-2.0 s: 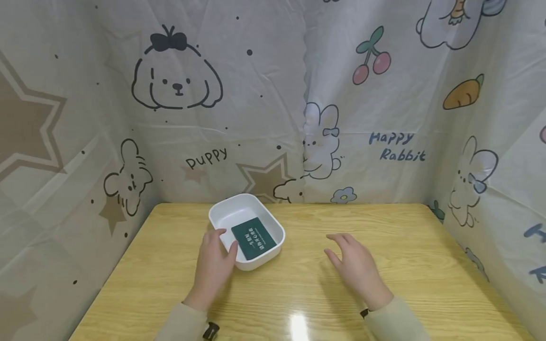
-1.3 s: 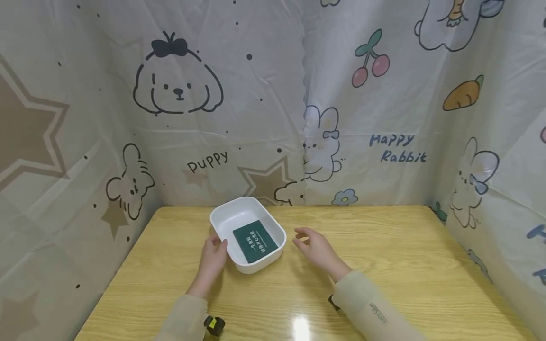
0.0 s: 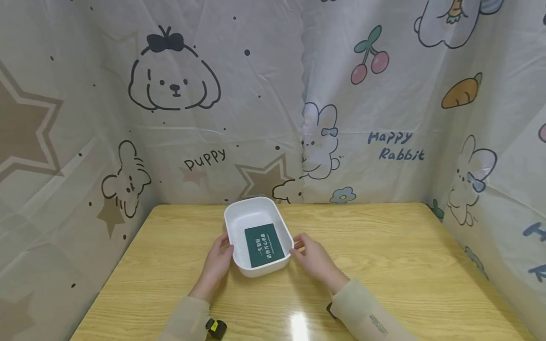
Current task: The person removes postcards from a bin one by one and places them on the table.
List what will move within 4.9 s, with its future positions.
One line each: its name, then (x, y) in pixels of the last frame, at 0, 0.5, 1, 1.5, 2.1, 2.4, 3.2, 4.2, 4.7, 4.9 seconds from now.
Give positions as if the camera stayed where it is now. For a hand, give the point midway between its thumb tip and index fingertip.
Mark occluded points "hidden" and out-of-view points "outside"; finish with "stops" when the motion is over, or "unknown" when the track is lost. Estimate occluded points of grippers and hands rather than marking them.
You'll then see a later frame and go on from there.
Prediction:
white plastic bin: (259, 237) (268, 243) (276, 250) (279, 255) (278, 260) stops
green postcard with two sideways text lines: (264, 245) (272, 252) (280, 261) (283, 267) (282, 272) stops
right hand: (285, 242) (293, 252) (300, 265) (303, 274) (302, 282) (302, 283) (303, 285) (298, 256) (280, 251) (280, 251)

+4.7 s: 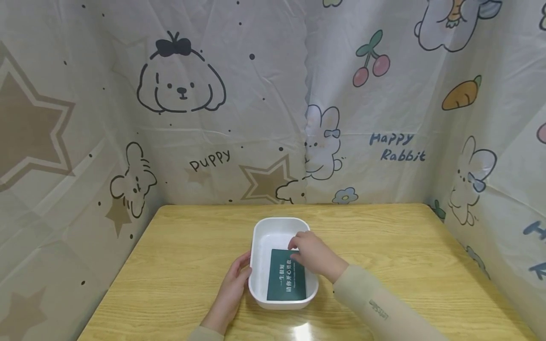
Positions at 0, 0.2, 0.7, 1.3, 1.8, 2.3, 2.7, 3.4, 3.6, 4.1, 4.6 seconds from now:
green postcard with two sideways text lines: (287, 275) (287, 275) (287, 275) (287, 274) (286, 272) (286, 271) (292, 251) (343, 259) (344, 266) (342, 274) (343, 278)
right hand: (284, 250) (284, 250) (287, 255) (287, 256) (283, 249) (285, 242) (300, 223) (340, 230) (339, 237) (335, 245) (337, 251)

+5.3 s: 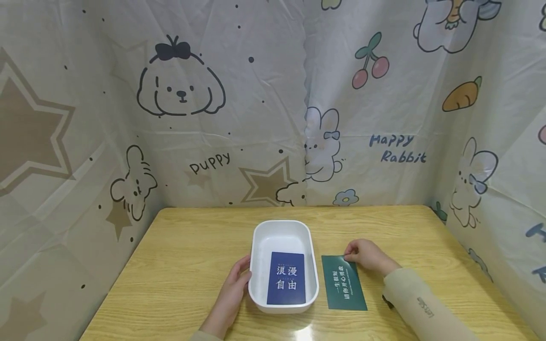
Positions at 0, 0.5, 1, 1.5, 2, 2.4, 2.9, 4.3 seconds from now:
right hand: (336, 254) (336, 254) (338, 254) (338, 255) (328, 240) (303, 239) (285, 251) (285, 259)

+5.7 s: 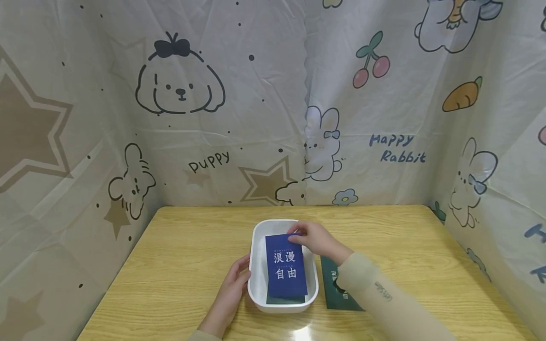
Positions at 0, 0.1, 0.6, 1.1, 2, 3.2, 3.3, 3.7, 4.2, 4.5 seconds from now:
blue postcard with four large characters: (286, 265) (286, 259) (317, 252) (342, 262) (342, 277) (344, 282) stops
right hand: (282, 234) (287, 229) (312, 221) (334, 233) (333, 248) (334, 253) stops

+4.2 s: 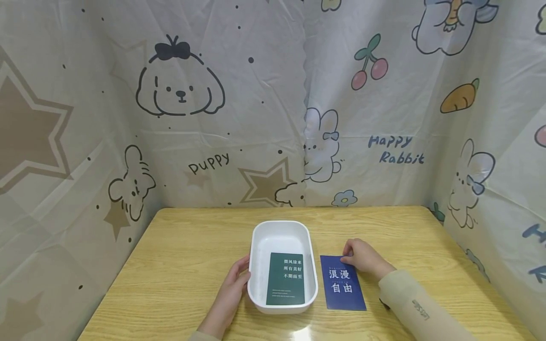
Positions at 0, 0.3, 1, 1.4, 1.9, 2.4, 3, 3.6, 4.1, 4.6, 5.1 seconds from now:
right hand: (335, 254) (335, 254) (324, 247) (304, 246) (287, 255) (285, 260) (285, 262) (282, 258) (281, 253) (283, 245) (286, 242)

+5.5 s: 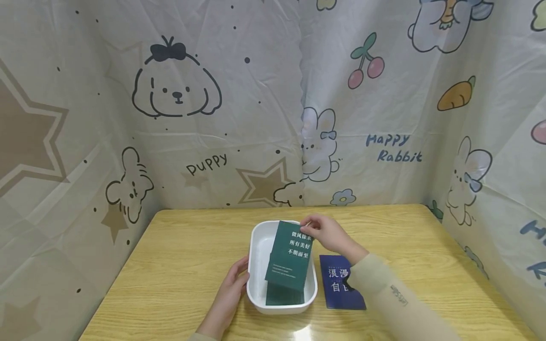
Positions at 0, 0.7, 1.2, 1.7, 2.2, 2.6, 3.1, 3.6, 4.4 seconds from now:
green postcard with three text lines: (290, 256) (333, 261) (343, 275) (341, 278) stops
right hand: (294, 227) (328, 231) (333, 244) (330, 247) stops

